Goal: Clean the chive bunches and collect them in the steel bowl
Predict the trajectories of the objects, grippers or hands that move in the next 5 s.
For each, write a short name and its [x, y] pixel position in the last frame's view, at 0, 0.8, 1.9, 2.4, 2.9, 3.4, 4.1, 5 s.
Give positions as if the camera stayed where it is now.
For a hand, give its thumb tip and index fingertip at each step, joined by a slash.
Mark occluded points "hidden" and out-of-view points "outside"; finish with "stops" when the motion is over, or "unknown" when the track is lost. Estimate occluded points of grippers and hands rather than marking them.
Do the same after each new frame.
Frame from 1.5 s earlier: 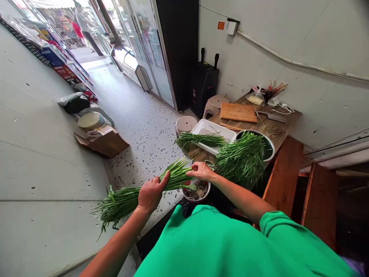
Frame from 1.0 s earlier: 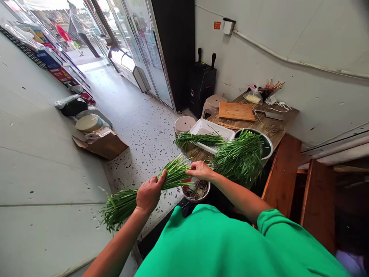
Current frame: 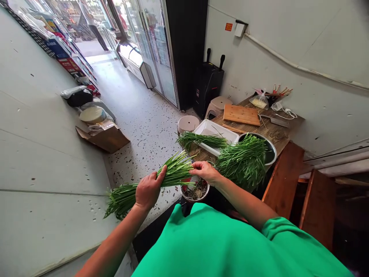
bunch of green chives: [146, 189] [141, 197] [143, 198] [149, 196] [143, 200] [143, 199] [160, 195] [162, 196]
left hand: [157, 180]/[165, 167] [158, 185]/[168, 172] [157, 187]/[167, 173] [163, 190]/[171, 176] [158, 187]/[167, 174] [156, 188]/[164, 175] [164, 201]/[170, 195] [168, 207]/[168, 202]
right hand: [189, 173]/[188, 172] [188, 164]/[188, 166] [190, 167]/[189, 168] [186, 167]/[186, 166] [183, 169]/[185, 171] [193, 165]/[199, 168] [195, 152]/[198, 160] [189, 174]/[189, 174]

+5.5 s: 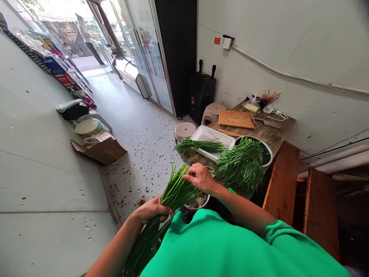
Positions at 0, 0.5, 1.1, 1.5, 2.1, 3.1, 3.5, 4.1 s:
left hand: [172, 214]/[171, 212] [167, 212]/[163, 213] [162, 214]/[169, 215] [163, 216]/[167, 217] [159, 226]/[164, 223] [159, 223]/[160, 218] [167, 216]/[164, 211] [167, 207]/[178, 215]
right hand: [182, 177]/[190, 181] [189, 166]/[191, 166] [189, 173]/[185, 169] [191, 174]/[190, 176] [186, 181]/[182, 179] [192, 172]/[198, 179] [194, 166]/[192, 170] [191, 174]/[187, 170]

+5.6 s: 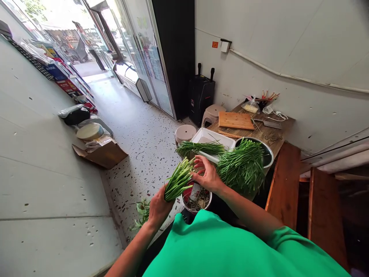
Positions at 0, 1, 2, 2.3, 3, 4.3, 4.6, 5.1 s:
bunch of green chives: hidden [172, 190] [174, 192] [171, 196] [170, 201] [160, 204] [161, 199] [172, 205]
right hand: [191, 175]/[193, 161] [198, 174]/[198, 174] [196, 176]/[192, 177] [197, 175]/[194, 175] [195, 180]/[196, 181] [191, 177]/[192, 178] [197, 171]/[203, 175] [195, 178]/[194, 172]

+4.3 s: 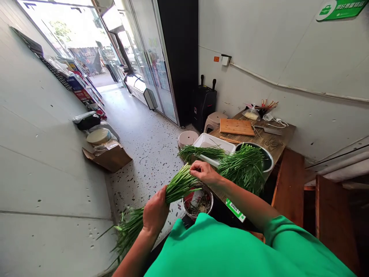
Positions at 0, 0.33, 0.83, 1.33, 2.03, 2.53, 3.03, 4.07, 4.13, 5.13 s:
bunch of green chives: [163, 198] [164, 193] [173, 198] [176, 203] [172, 202] [168, 204] stops
left hand: [164, 199]/[166, 188] [161, 196]/[164, 184] [181, 204]/[178, 202] [184, 211]/[182, 207] [178, 211]/[176, 205] [172, 213]/[174, 210] [168, 217]/[172, 214] [169, 213]/[173, 211] [170, 213]/[173, 212] [169, 216]/[172, 216]
right hand: [191, 172]/[192, 174] [196, 166]/[202, 171] [194, 172]/[194, 168] [192, 172]/[192, 169] [194, 156]/[192, 162] [191, 160]/[192, 163] [185, 170]/[184, 177] [185, 183]/[190, 179] [183, 182]/[191, 181] [181, 185]/[188, 181]

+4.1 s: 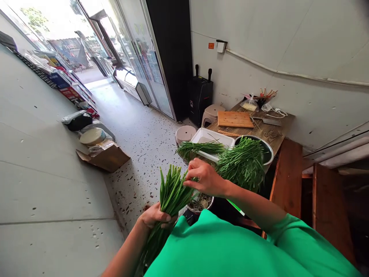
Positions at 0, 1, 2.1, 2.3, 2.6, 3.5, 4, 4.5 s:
bunch of green chives: [167, 211] [167, 212] [165, 225] [159, 221] [159, 221] [154, 198] [164, 193] [179, 185]
left hand: [169, 221]/[172, 218] [168, 223]/[172, 223] [160, 245]/[175, 230] [152, 239]/[170, 224] [152, 242]/[165, 234] [160, 200]/[165, 195] [169, 198]/[168, 202] [187, 188]/[183, 191]
right hand: [181, 189]/[189, 186] [178, 192]/[186, 186] [174, 191]/[179, 192] [181, 164]/[187, 176] [194, 149]/[196, 160] [166, 183]/[171, 191] [188, 157]/[188, 162] [205, 147]/[208, 157]

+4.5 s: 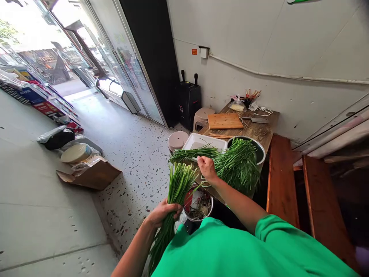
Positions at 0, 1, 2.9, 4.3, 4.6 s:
bunch of green chives: [173, 204] [228, 144] hidden hidden hidden
bunch of green chives: [194, 154] [194, 154] [197, 146] [155, 214] [159, 207]
left hand: [182, 207]/[178, 211] [241, 137]/[238, 130] [203, 150]/[203, 147] unknown
right hand: [198, 158]/[201, 168] [273, 175]/[274, 184] [261, 178]/[260, 178] [171, 191]/[172, 177] [162, 189]/[173, 169]

